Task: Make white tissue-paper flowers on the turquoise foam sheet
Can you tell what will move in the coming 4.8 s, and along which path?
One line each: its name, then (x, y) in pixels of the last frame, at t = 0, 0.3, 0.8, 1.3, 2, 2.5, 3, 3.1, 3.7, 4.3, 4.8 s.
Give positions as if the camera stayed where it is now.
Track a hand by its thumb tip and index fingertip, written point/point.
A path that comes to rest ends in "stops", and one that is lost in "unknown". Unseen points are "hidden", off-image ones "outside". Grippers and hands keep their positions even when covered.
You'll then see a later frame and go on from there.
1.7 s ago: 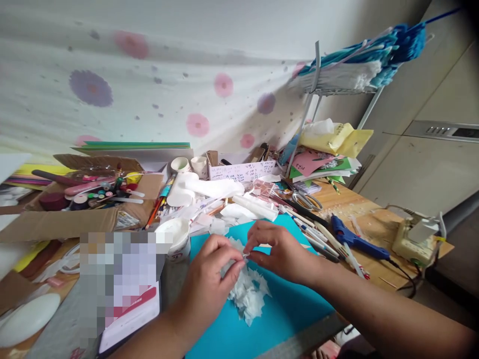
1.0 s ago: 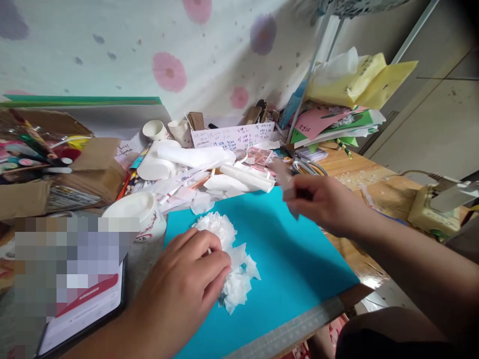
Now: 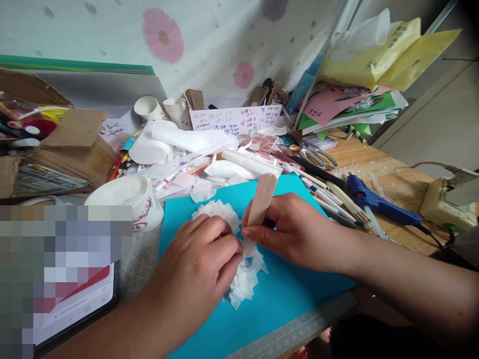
pointed wooden craft stick: (260, 207) (254, 203) (235, 209) (262, 158) (199, 163) (265, 219) (280, 209) (302, 199) hidden (258, 269) (282, 231)
small white tissue piece: hidden hidden hidden hidden hidden (235, 246) (246, 274) (248, 273) (250, 262) (247, 259) hidden
left hand: (236, 249)/(234, 263) (236, 246)/(236, 259) (219, 240)/(234, 240) (219, 245)/(237, 250) (208, 252)/(227, 255) (230, 250)/(231, 246) (234, 261)/(233, 270) (235, 260)/(236, 271) (236, 252)/(241, 262) (229, 262)/(244, 273) (227, 262)/(247, 253)
right hand: (244, 231)/(251, 243) (243, 221)/(251, 229) (234, 199)/(244, 211) (247, 151)/(246, 171) (202, 179)/(209, 177) (242, 249)/(251, 245) (275, 220)/(268, 210) (281, 207)/(277, 217) (290, 290)/(276, 283) (269, 291)/(264, 302) (285, 226)/(270, 228)

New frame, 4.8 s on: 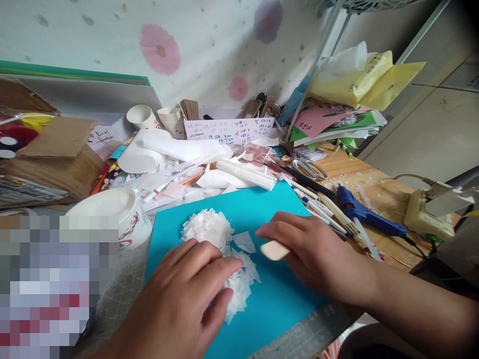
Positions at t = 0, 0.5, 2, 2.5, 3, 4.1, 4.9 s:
pointed wooden craft stick: (275, 249) (272, 265) (302, 251) (320, 229) (301, 243) (177, 184) (260, 223)
left hand: (218, 281)/(240, 271) (219, 285)/(229, 301) (231, 298)/(244, 298) (233, 302)/(239, 306) (231, 301)/(239, 304) (239, 310)/(236, 298) (216, 259)/(215, 274)
right hand: (278, 241)/(263, 244) (264, 251)/(261, 258) (273, 252)/(269, 265) (307, 224)/(297, 244) (279, 244)/(272, 255) (181, 190)/(187, 185) (242, 258)/(245, 253)

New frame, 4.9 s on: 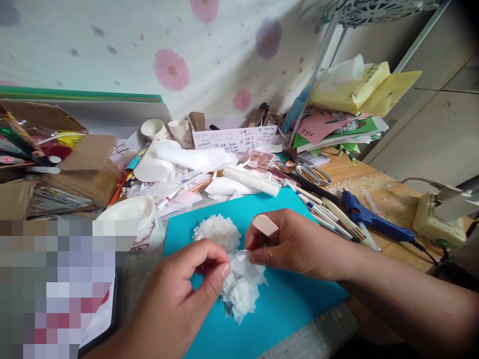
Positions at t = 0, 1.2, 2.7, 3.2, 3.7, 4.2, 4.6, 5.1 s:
pointed wooden craft stick: (266, 227) (316, 235) (311, 257) (320, 243) (327, 234) (332, 233) (306, 244) (302, 252)
small white tissue piece: (239, 261) (229, 252) (238, 262) (246, 266) (249, 264) (239, 254) (246, 265) (237, 262)
left hand: (226, 260)/(226, 274) (213, 252)/(215, 259) (226, 268)/(229, 275) (240, 278)/(242, 290) (240, 273)/(244, 282) (227, 263)/(230, 268) (240, 281)/(245, 292) (218, 266)/(229, 266)
right hand: (251, 260)/(253, 255) (291, 235)/(287, 248) (283, 274)/(282, 275) (284, 247)/(288, 260) (289, 236)/(293, 250) (290, 232)/(290, 246) (269, 247)/(273, 263) (256, 259)/(267, 273)

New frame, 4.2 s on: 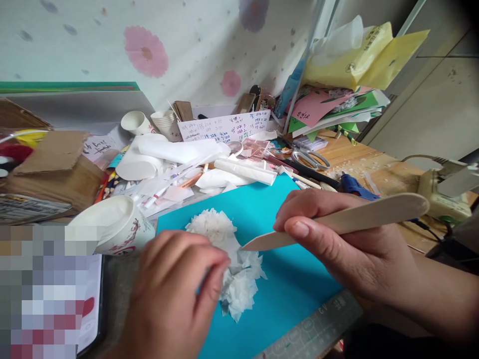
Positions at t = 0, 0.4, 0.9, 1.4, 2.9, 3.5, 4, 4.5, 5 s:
pointed wooden craft stick: (333, 223) (304, 237) (299, 246) (286, 267) (332, 254) (310, 264) (298, 231) (306, 245) (320, 247)
small white tissue piece: (231, 251) (242, 262) (231, 260) (228, 259) (250, 261) hidden hidden hidden hidden
left hand: (219, 263)/(222, 267) (236, 279)/(241, 290) (210, 266)/(222, 264) (210, 266)/(219, 265) (238, 272)/(250, 278) (220, 276)/(233, 277) (220, 279)/(239, 292) (220, 283)/(246, 286) (218, 288)/(247, 284)
right hand: (284, 225)/(285, 242) (261, 244)/(267, 261) (248, 258)/(261, 272) (233, 264)/(249, 280) (297, 257)/(288, 267) (272, 257)/(271, 274) (273, 230)/(276, 248) (276, 247)/(274, 262) (291, 253)/(290, 271)

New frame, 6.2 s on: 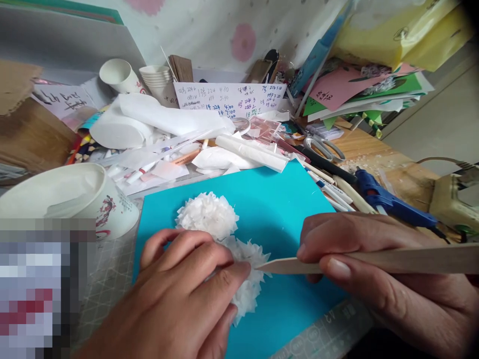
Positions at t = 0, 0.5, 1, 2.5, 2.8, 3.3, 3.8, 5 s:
pointed wooden craft stick: (367, 262) (356, 266) (349, 251) (215, 155) (159, 161) (229, 150) (293, 203) (358, 299)
small white tissue piece: hidden hidden hidden hidden hidden (205, 192) (241, 286) (246, 269)
left hand: (231, 296)/(253, 276) (215, 288)/(249, 290) (225, 293)/(250, 291) (236, 346)/outside (236, 346)/outside (186, 267)/(178, 239) (227, 272)/(224, 281) (222, 284)/(238, 286)
right hand: (322, 267)/(307, 276) (307, 275)/(293, 289) (297, 259)/(281, 266) (213, 158)/(209, 171) (163, 168)/(174, 162) (213, 198)/(219, 194) (259, 233)/(259, 246) (297, 307)/(274, 299)

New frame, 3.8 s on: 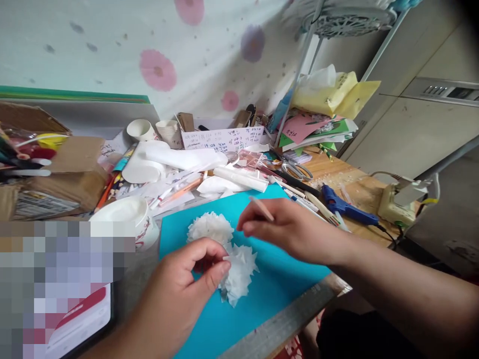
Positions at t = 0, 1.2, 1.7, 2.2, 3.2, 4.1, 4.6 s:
pointed wooden craft stick: (262, 209) (298, 258) (298, 250) (295, 245) hidden (299, 206) (297, 234)
left hand: (228, 258)/(226, 266) (225, 272)/(237, 274) unknown
right hand: (244, 227)/(245, 237) (267, 267)/(257, 270) (284, 269)/(266, 258) (287, 259)/(271, 251) unknown

